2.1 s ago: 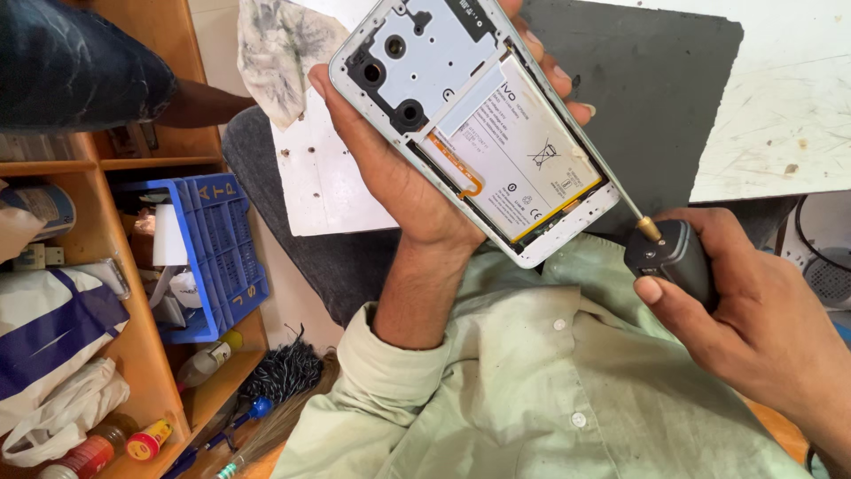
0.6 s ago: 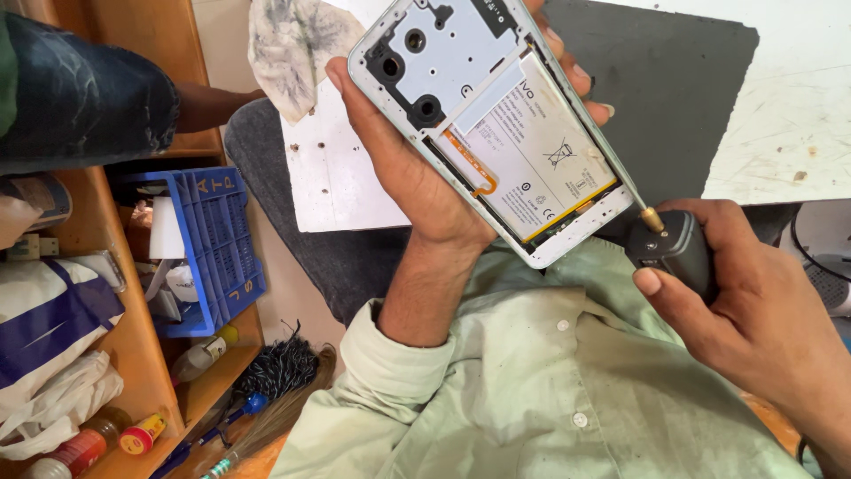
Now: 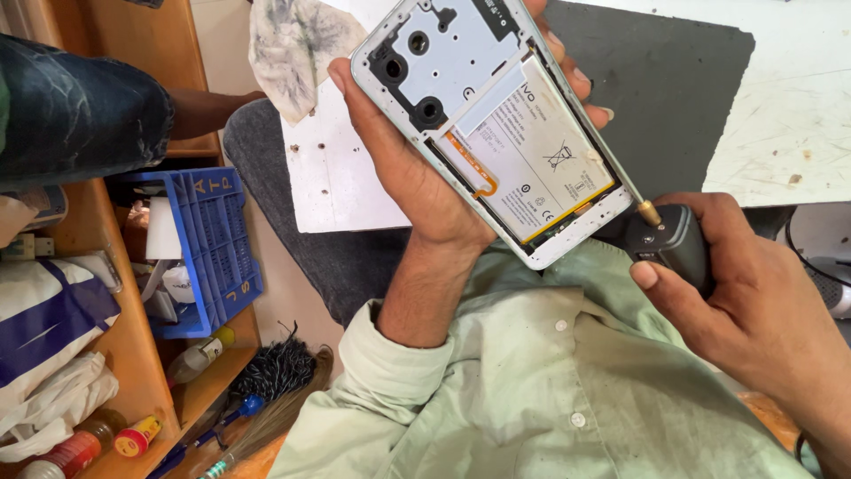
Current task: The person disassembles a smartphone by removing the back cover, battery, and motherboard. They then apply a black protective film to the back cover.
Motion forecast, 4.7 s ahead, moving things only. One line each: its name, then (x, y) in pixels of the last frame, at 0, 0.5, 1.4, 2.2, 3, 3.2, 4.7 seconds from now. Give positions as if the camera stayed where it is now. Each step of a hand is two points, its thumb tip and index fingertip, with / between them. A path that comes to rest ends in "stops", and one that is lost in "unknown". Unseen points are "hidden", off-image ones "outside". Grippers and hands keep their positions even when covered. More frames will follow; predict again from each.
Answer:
black handheld tool with metal rod: (675, 247) (675, 247) (673, 241) (661, 233) (657, 226) stops
left hand: (329, 80)/(531, 19) (330, 78)/(528, 34) (327, 80)/(519, 15) (329, 81)/(518, 26) (343, 80)/(527, 37) (338, 82)/(526, 37) (333, 87)/(515, 30)
right hand: (633, 264)/(668, 219) (631, 264)/(667, 216) (631, 259)/(669, 209) (621, 250)/(657, 198) (620, 243)/(652, 192) (618, 246)/(653, 193) (613, 248)/(647, 196)

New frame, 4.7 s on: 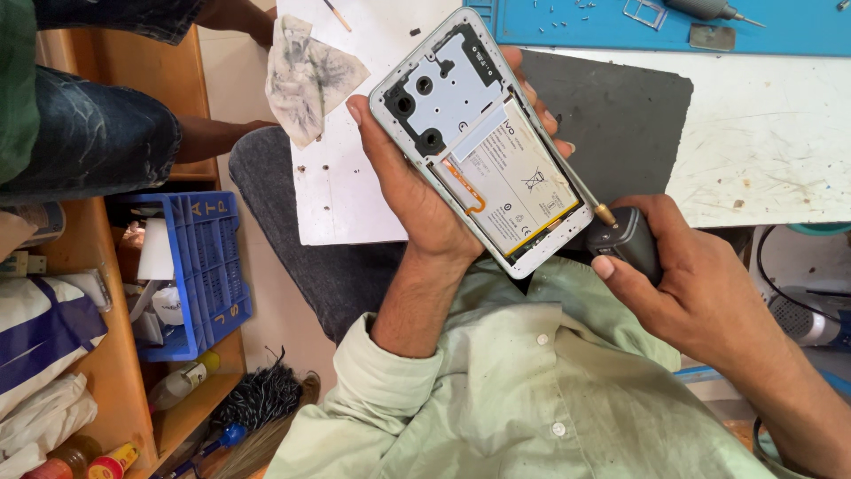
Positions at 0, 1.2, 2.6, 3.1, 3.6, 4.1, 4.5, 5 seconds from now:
opened smartphone body with battery: (481, 144) (480, 146) (479, 145) (478, 145) (479, 142) (480, 148) (485, 135) (600, 181)
silver phone back frame: (461, 116) (460, 119) (459, 118) (458, 118) (459, 115) (456, 115) (446, 104) (602, 185)
black handheld tool with metal rod: (629, 242) (628, 243) (628, 243) (628, 241) (667, 208) (805, 102) outside outside
left hand: (344, 113)/(504, 69) (346, 115)/(499, 68) (345, 114)/(500, 67) (343, 116)/(498, 66) (346, 106)/(503, 71) (351, 103)/(504, 63) (328, 104)/(480, 26) (584, 169)/(623, 118)
right hand: (594, 259)/(624, 213) (595, 258)/(623, 213) (594, 262)/(624, 213) (594, 259)/(622, 213) (652, 232)/(651, 190) (745, 105)/(837, 50) (580, 207)/(567, 159) (712, 89)/(666, 52)

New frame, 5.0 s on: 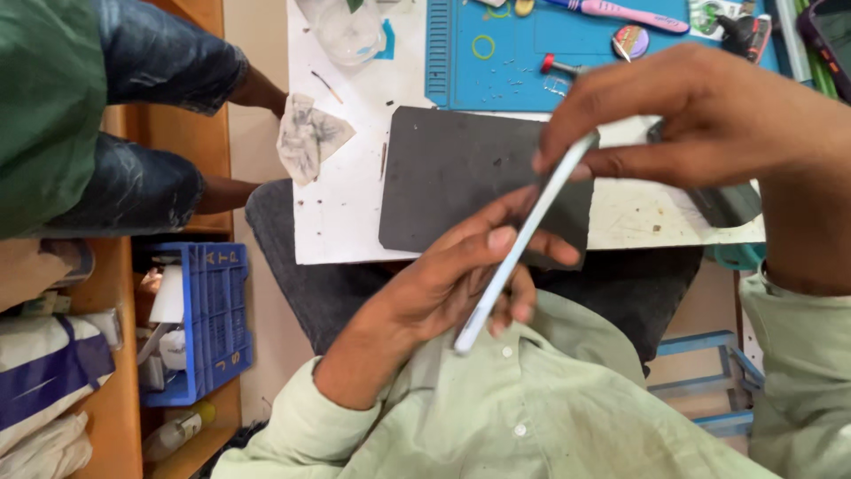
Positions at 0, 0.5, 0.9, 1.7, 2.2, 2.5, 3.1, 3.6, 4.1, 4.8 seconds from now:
opened smartphone body with battery: (525, 239) (439, 181) (446, 188) (430, 183) (411, 188) (406, 190) (410, 196) (379, 198) (387, 209) (393, 209)
silver phone back frame: (527, 242) (461, 179) (490, 184) (478, 175) (423, 183) (417, 186) (444, 182) (449, 169) (463, 169) (456, 157)
left hand: (504, 231)/(547, 195) (456, 198)/(415, 139) (443, 201)/(409, 137) (453, 213)/(407, 149) (439, 225)/(404, 147) (426, 224)/(392, 139) (432, 235)/(391, 141) (374, 228)/(401, 131) (360, 227)/(419, 134) (416, 246)/(410, 145)
right hand: (586, 178)/(550, 157) (492, 259)/(484, 214) (491, 224)/(496, 142) (480, 227)/(473, 149) (445, 281)/(443, 218) (447, 272)/(438, 222) (469, 263)/(451, 191) (503, 221)/(504, 153) (523, 203)/(519, 152) (459, 219)/(463, 205)

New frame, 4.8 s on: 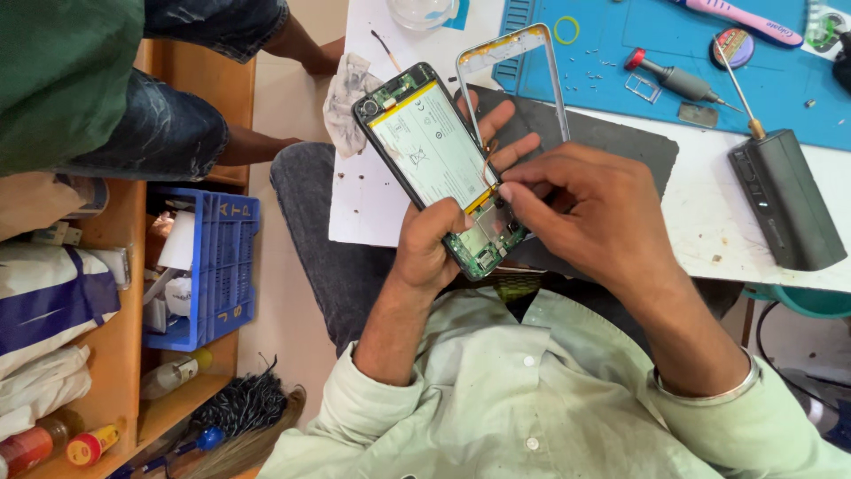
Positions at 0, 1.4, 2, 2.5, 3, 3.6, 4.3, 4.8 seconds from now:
opened smartphone body with battery: (439, 169) (439, 173) (469, 186) (480, 173) (602, 207) (520, 178) (518, 185) (520, 192)
silver phone back frame: (519, 120) (509, 135) (778, 21) (750, 34) stops
left hand: (461, 213)/(467, 99) (465, 211)/(461, 99) (483, 206)/(507, 115) (485, 200)/(497, 116) (411, 255)/(587, 215) (518, 185)/(517, 145) (507, 183)/(517, 152) (506, 187)/(518, 155)
right hand: (511, 190)/(517, 175) (566, 170)/(580, 141) (845, 47)/outside (685, 200)/(675, 172) (707, 147)/(728, 101) (572, 201)/(577, 167) (583, 250)/(580, 180) (590, 250)/(585, 188)

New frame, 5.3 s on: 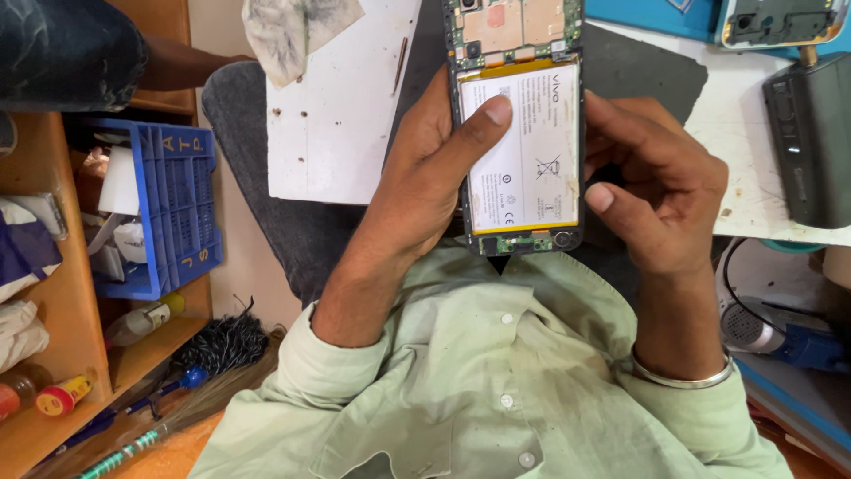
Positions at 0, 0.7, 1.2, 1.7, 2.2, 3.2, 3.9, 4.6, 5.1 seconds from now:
opened smartphone body with battery: (516, 109) (519, 114) (515, 109) (519, 97) (513, 107) (518, 113) (538, 115) (524, 132) (528, 124)
left hand: (498, 105)/(513, 68) (499, 105)/(511, 72) (497, 107)/(512, 73) (508, 110)/(517, 68) (499, 121)/(510, 57) (494, 134)/(508, 65) (542, 129)/(535, 68) (527, 128)/(511, 60) (527, 125)/(524, 57)
right hand: (596, 185)/(596, 104) (589, 184)/(590, 101) (587, 183)/(590, 102) (583, 169)/(590, 103) (582, 173)/(589, 107) (578, 176)/(586, 111) (582, 95)/(598, 74) (556, 97)/(592, 96) (587, 76)/(628, 63)

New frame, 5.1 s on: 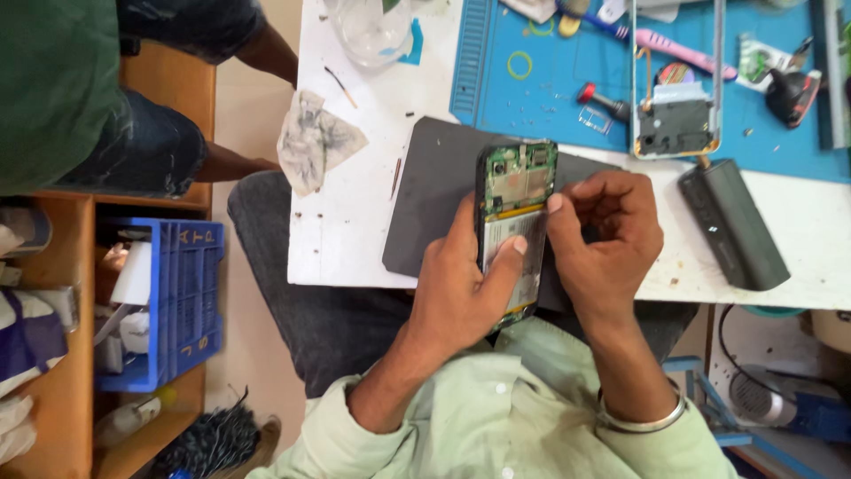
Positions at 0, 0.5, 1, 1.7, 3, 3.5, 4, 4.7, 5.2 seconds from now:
opened smartphone body with battery: (513, 233) (507, 233) (505, 235) (501, 231) (455, 273) (528, 190) (547, 281) (506, 239) (510, 238)
black film card labeled GLASS: hidden hidden hidden hidden hidden hidden outside (690, 264) (805, 224)
left hand: (512, 238)/(506, 188) (470, 244)/(500, 186) (461, 242)/(497, 193) (451, 228)/(489, 181) unknown
right hand: (556, 195)/(586, 187) (556, 227)/(567, 190) (562, 244)/(566, 191) (545, 257)/(557, 187) unknown

